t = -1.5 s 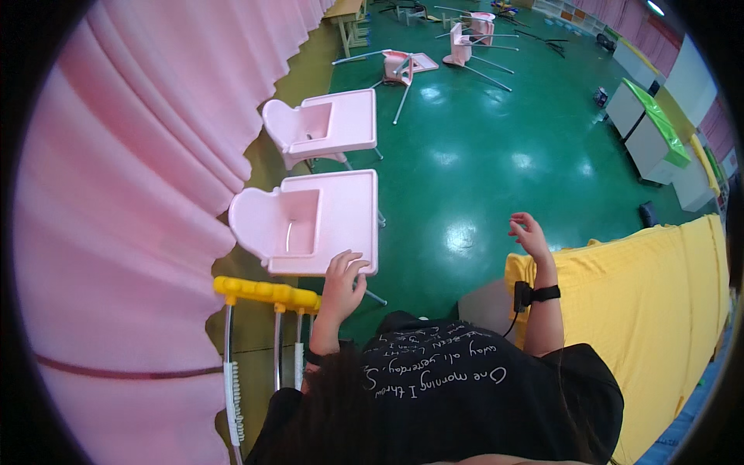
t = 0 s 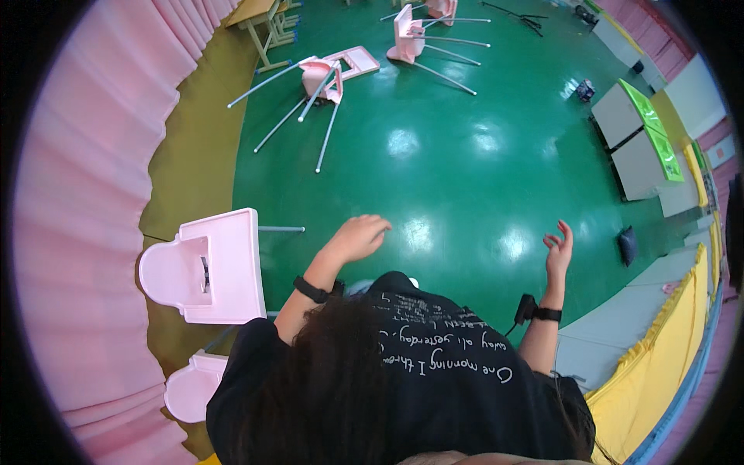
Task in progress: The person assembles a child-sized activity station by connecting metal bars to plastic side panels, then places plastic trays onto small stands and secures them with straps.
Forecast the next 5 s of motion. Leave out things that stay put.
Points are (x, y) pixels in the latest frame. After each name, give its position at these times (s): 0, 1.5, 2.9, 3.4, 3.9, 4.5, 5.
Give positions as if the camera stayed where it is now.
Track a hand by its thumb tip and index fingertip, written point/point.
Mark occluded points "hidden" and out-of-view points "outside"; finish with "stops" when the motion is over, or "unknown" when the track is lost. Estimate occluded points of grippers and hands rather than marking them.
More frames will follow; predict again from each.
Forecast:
pink high chair: (321, 80) (321, 80) (298, 268) (293, 266) (248, 274) (238, 324) (236, 350)
left hand: (381, 237)/(387, 231) (350, 252)/(352, 243) (319, 279)/(314, 279) (308, 273)/(313, 276) (257, 309)/(265, 306) (224, 363)/(238, 361) (254, 389)/(235, 394)
right hand: (554, 244)/(560, 220) (489, 195)/(487, 191) (496, 209)/(493, 206) (471, 214)/(470, 211) (404, 188)/(402, 184) (317, 256)/(315, 254) (323, 288)/(327, 285)

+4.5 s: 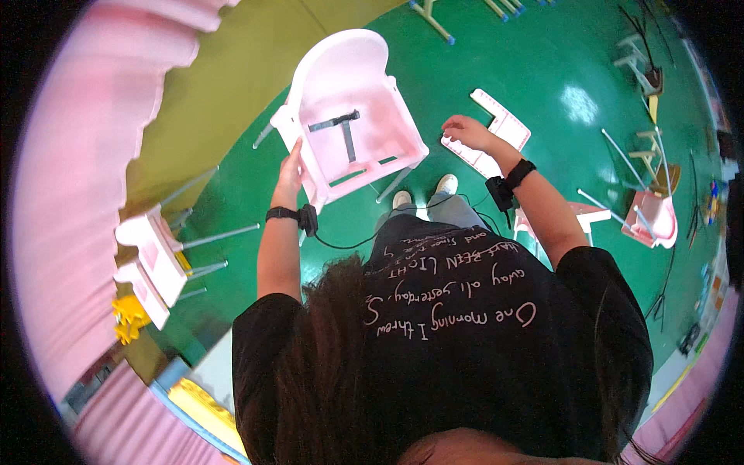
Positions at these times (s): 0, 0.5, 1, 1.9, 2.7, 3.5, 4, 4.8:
pink high chair: (351, 126) (334, 138) (355, 157) (357, 163) (336, 186) (314, 178) (311, 174) (308, 149)
left hand: (298, 140)/(307, 145) (301, 175)/(279, 168) (323, 207)/(302, 191) (316, 219)/(283, 200) (306, 239)/(282, 224) (284, 225)/(263, 215) (282, 223)/(262, 215) (284, 200)/(259, 191)
right hand: (447, 131)/(443, 128) (420, 147)/(422, 148) (413, 161)/(413, 160) (407, 165)/(409, 160) (394, 181)/(396, 174) (365, 163)/(372, 158) (364, 160)/(372, 156) (381, 137)/(383, 138)

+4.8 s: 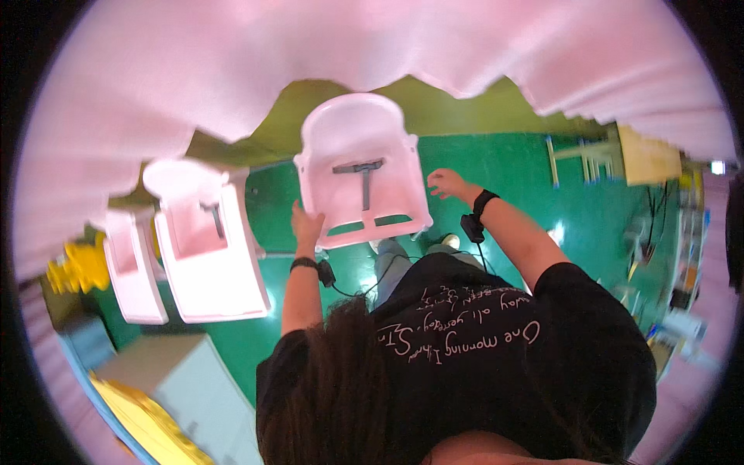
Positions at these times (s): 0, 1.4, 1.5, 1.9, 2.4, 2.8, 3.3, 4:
pink high chair: (362, 174) hidden hidden hidden hidden hidden hidden (299, 126)
pink U-shaped high chair tray: (501, 159) (501, 159) (501, 159) (501, 159) (521, 114) (517, 111) (531, 126) (531, 195)
left hand: (321, 215)/(297, 200) (475, 150)/(478, 149) (470, 129)/(471, 130) (480, 105)/(480, 106) (471, 116)/(471, 113) (475, 116)/(471, 116) (518, 128)/(508, 127) (512, 207)/(500, 210)
right hand: (429, 180)/(429, 180) (557, 227)/(550, 228) (557, 210)/(551, 211) (540, 183)/(535, 184) (579, 187)/(574, 188) (567, 175)/(563, 176) (559, 176)/(555, 178) (530, 230)/(535, 215)

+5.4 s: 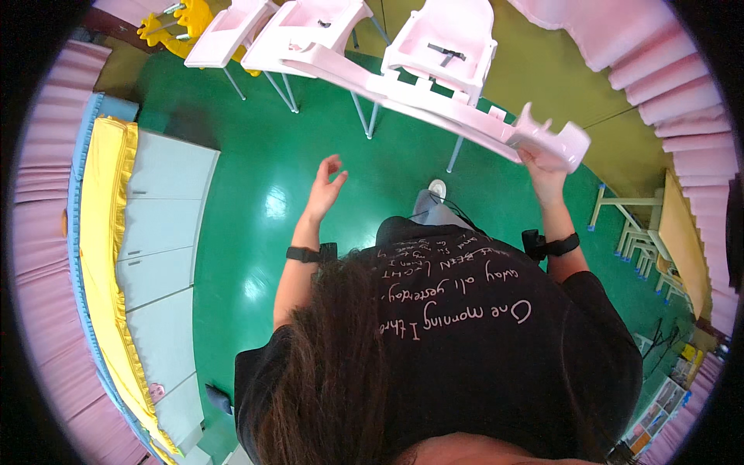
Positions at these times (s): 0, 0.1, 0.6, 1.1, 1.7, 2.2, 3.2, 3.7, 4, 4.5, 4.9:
pink U-shaped high chair tray: (424, 107) (438, 126) (434, 121) (408, 143) (414, 73) (402, 64) (406, 46) (412, 51) (412, 54) (447, 101) (434, 83)
left hand: (344, 172)/(338, 159) (349, 160)/(333, 142) (356, 102)/(350, 102) (339, 126)/(327, 134) (357, 70)/(350, 73) (350, 69)/(344, 71) (357, 45)/(352, 51) (362, 43)/(354, 57) (353, 47)/(343, 69) (372, 68)/(341, 70) (374, 8)/outside
right hand: (517, 151)/(529, 139) (528, 150)/(541, 133) (522, 102)/(519, 96) (488, 106)/(483, 107) (476, 51)/(475, 51) (458, 48)/(461, 49) (457, 28)/(459, 31) (460, 28)/(465, 33) (474, 27)/(481, 34) (510, 58)/(513, 72) (497, 35)/(512, 24)

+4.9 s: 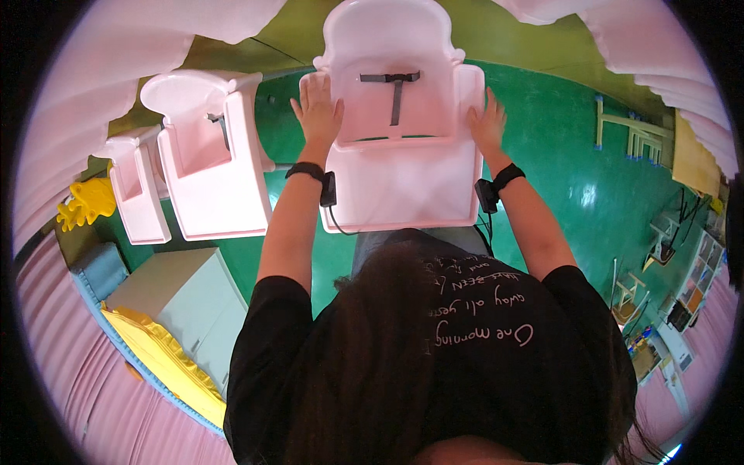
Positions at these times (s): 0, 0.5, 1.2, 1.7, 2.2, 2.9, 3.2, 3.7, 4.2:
pink U-shaped high chair tray: (401, 181) (275, 156) (189, 146) (179, 161) (182, 151) (198, 129) (192, 146) (191, 153) (209, 133)
left hand: (339, 104)/(326, 78) (243, 98)/(235, 79) (181, 113)/(180, 108) (176, 142)/(173, 136) (181, 129)/(180, 126) (195, 110)/(195, 108) (190, 124)/(190, 122) (188, 131)/(188, 129) (206, 105)/(207, 105)
right hand: (470, 110)/(487, 93) (248, 77)/(261, 76) (189, 104)/(196, 107) (182, 132)/(189, 130) (185, 119)/(190, 123) (203, 99)/(210, 103) (193, 114)/(199, 111) (195, 121)/(199, 122) (213, 95)/(219, 101)

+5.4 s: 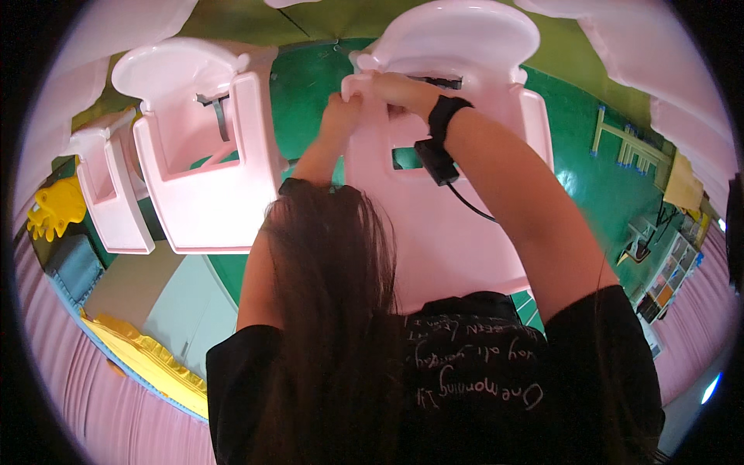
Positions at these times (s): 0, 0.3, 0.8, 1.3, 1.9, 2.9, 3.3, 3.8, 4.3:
pink U-shaped high chair tray: (442, 235) (484, 225) (470, 218) (447, 243) (450, 212) (452, 255) (449, 256) (450, 277) (450, 277)
left hand: (350, 96)/(335, 101) (476, 72)/(450, 74) (469, 71)/(448, 73) (432, 137)/(418, 136) (437, 101)/(421, 98) (441, 230)/(406, 217) (407, 368)/(370, 355) (435, 442)/(413, 429) (514, 431)/(505, 419)
right hand: (349, 95)/(347, 100) (590, 69)/(586, 74) (583, 111)/(595, 92) (548, 151)/(562, 126) (565, 127)/(588, 104) (585, 230)/(614, 205) (585, 330)/(610, 301) (549, 403)/(552, 389) (613, 366)/(613, 358)

